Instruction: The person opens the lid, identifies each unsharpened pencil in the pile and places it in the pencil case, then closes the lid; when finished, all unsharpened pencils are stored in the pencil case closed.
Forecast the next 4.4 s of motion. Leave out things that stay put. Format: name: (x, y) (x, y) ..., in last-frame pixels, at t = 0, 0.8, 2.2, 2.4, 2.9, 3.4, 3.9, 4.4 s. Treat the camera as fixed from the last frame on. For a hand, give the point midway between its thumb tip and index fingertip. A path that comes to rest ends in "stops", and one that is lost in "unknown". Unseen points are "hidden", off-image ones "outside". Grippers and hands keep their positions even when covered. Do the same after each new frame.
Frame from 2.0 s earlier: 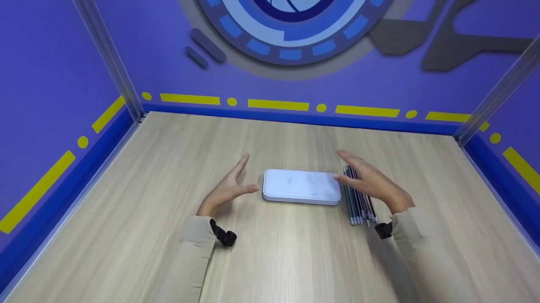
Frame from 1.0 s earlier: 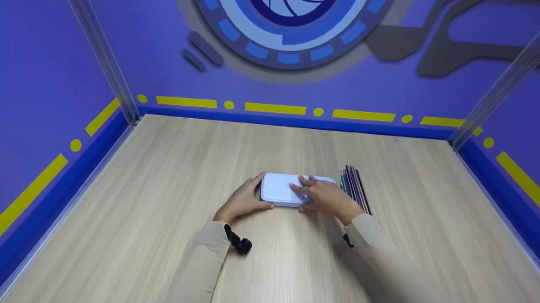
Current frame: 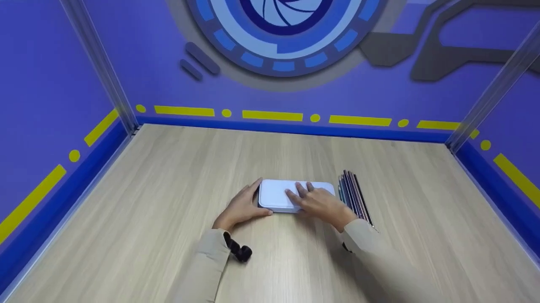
pale blue pencil case: (296, 196) (296, 197) (298, 195) (298, 194) (299, 187) stops
right hand: (298, 204) (297, 205) (329, 185) (329, 181) (333, 165) (337, 161) (334, 155) (332, 166)

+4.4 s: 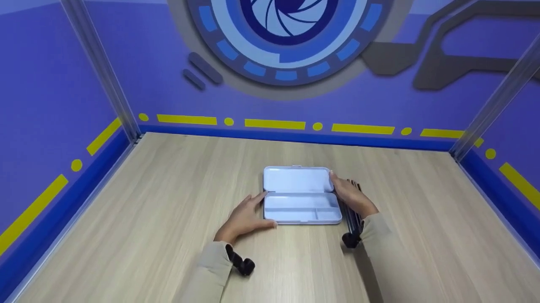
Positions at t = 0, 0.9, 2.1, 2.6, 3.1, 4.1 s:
dark brown pencil: hidden hidden (371, 214) (373, 214) (365, 197) (312, 191)
right hand: (335, 176) (346, 183) (371, 213) (372, 212) (367, 198) (316, 197)

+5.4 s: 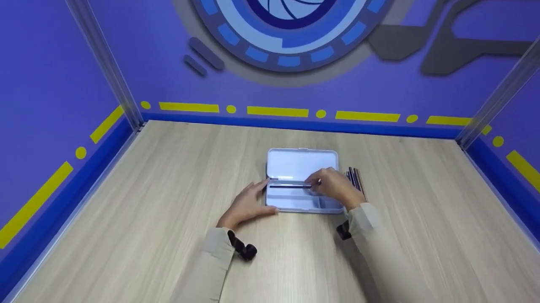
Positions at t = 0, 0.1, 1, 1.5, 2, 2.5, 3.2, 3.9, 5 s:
right hand: (313, 190) (315, 189) (363, 184) (369, 196) stops

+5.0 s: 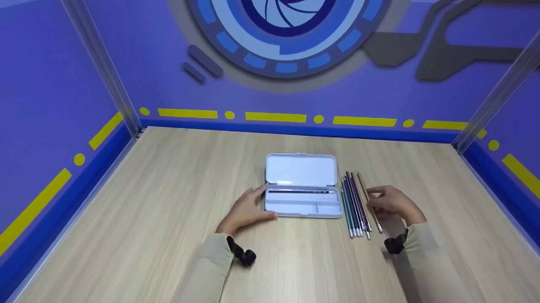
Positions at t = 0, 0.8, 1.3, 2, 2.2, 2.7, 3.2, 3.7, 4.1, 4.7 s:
yellow pencil: (370, 203) (362, 189) (334, 177) (305, 186) (304, 187) (302, 196) stops
right hand: (369, 200) (363, 189) (340, 183) (312, 191) (309, 193) (307, 193) (317, 192) (344, 187) (361, 192) (365, 202)

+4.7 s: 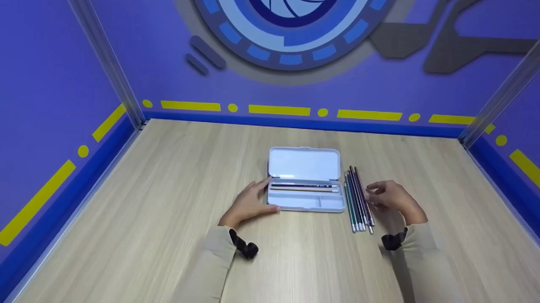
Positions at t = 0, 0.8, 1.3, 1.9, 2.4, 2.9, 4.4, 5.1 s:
red pencil: (364, 196) (368, 196) (369, 196) (367, 189) (355, 175) (325, 173) (304, 193) (304, 193)
right hand: (368, 196) (368, 198) (368, 197) (368, 191) (356, 177) (332, 179) (331, 184) (363, 191)

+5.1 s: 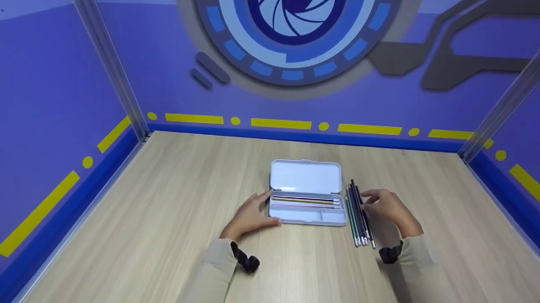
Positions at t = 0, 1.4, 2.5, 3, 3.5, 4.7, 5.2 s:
black pencil: (365, 216) (370, 216) (361, 198) (344, 187) (327, 186) (305, 203) (305, 203)
right hand: (364, 204) (368, 212) (359, 197) (345, 190) (329, 190) (311, 200) (334, 198)

